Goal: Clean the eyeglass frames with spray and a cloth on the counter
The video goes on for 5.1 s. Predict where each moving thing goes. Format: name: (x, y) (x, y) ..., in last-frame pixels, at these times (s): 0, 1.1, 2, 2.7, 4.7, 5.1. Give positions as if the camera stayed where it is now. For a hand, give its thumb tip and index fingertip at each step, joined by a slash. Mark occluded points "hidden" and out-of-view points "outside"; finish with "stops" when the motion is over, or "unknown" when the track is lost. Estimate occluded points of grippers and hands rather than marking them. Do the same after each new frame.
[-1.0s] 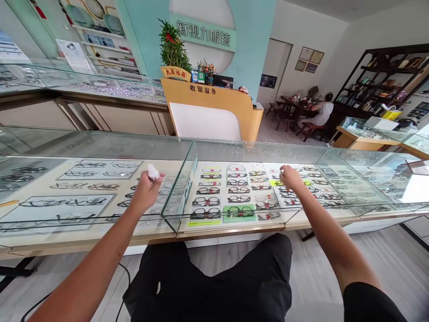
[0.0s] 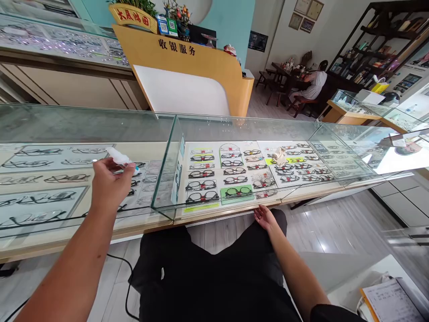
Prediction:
white display case drawer: (225, 215) (234, 237) stops
black eyeglasses with red tag: (265, 193) (265, 193) (265, 193) (266, 195) (263, 185) (255, 219)
right hand: (258, 205)/(261, 209) (294, 205)/(298, 216) unknown

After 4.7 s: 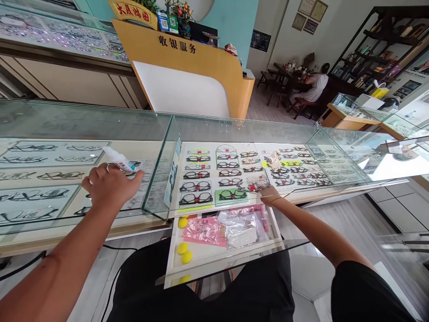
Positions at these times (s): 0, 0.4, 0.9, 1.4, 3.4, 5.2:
black eyeglasses with red tag: (257, 188) (246, 224) (245, 174) (250, 174) stops
right hand: (260, 199)/(259, 195) (260, 239)/(248, 225) (249, 193)/(249, 177) (253, 176)/(253, 169) unknown

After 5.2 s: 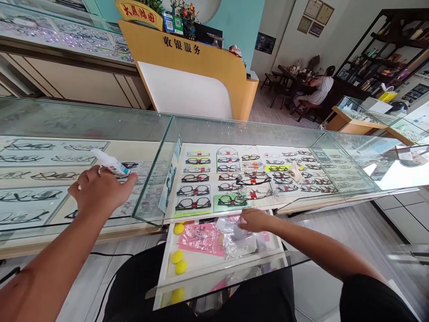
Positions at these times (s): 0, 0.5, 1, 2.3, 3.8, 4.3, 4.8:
light-rimmed eyeglasses with orange tag: (252, 165) (252, 165) (252, 165) hidden hidden hidden (264, 192)

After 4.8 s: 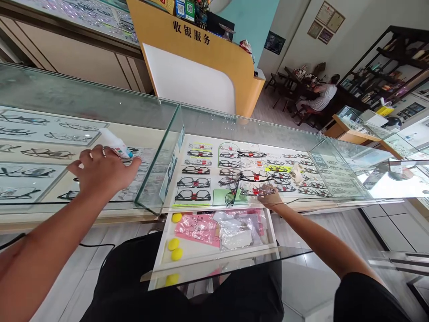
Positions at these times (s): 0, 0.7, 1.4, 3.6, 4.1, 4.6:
light-rimmed eyeglasses with orange tag: (263, 191) (254, 147) stops
left hand: (137, 156)/(109, 150) (136, 155)/(109, 150) (137, 155)/(110, 150) (134, 153)/(101, 158) (133, 153)/(103, 153) (134, 154)/(110, 151)
right hand: (260, 196)/(260, 197) (259, 146)/(258, 147) (252, 142)/(251, 140) unknown

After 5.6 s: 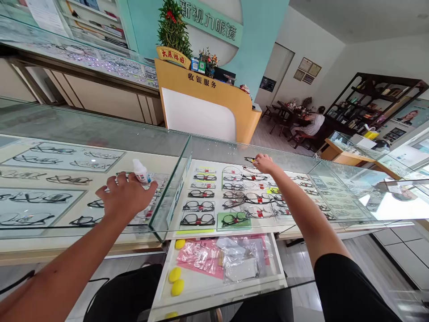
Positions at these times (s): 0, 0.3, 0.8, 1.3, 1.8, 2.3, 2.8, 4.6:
black round eyeglasses: (235, 218) (235, 218) (235, 218) (235, 218) (240, 216) (244, 237) (232, 213) (218, 206)
left hand: (155, 179)/(133, 176) (155, 179)/(134, 176) (159, 181)/(132, 176) (224, 239)/(215, 250) (238, 223)/(236, 220) (242, 238)/(240, 238) (232, 216)/(227, 216) (251, 237)/(247, 228)
right hand: (253, 161)/(253, 166) (252, 162)/(252, 166) (279, 191)/(276, 188) (287, 197)/(286, 201) (290, 199)/(288, 205) stops

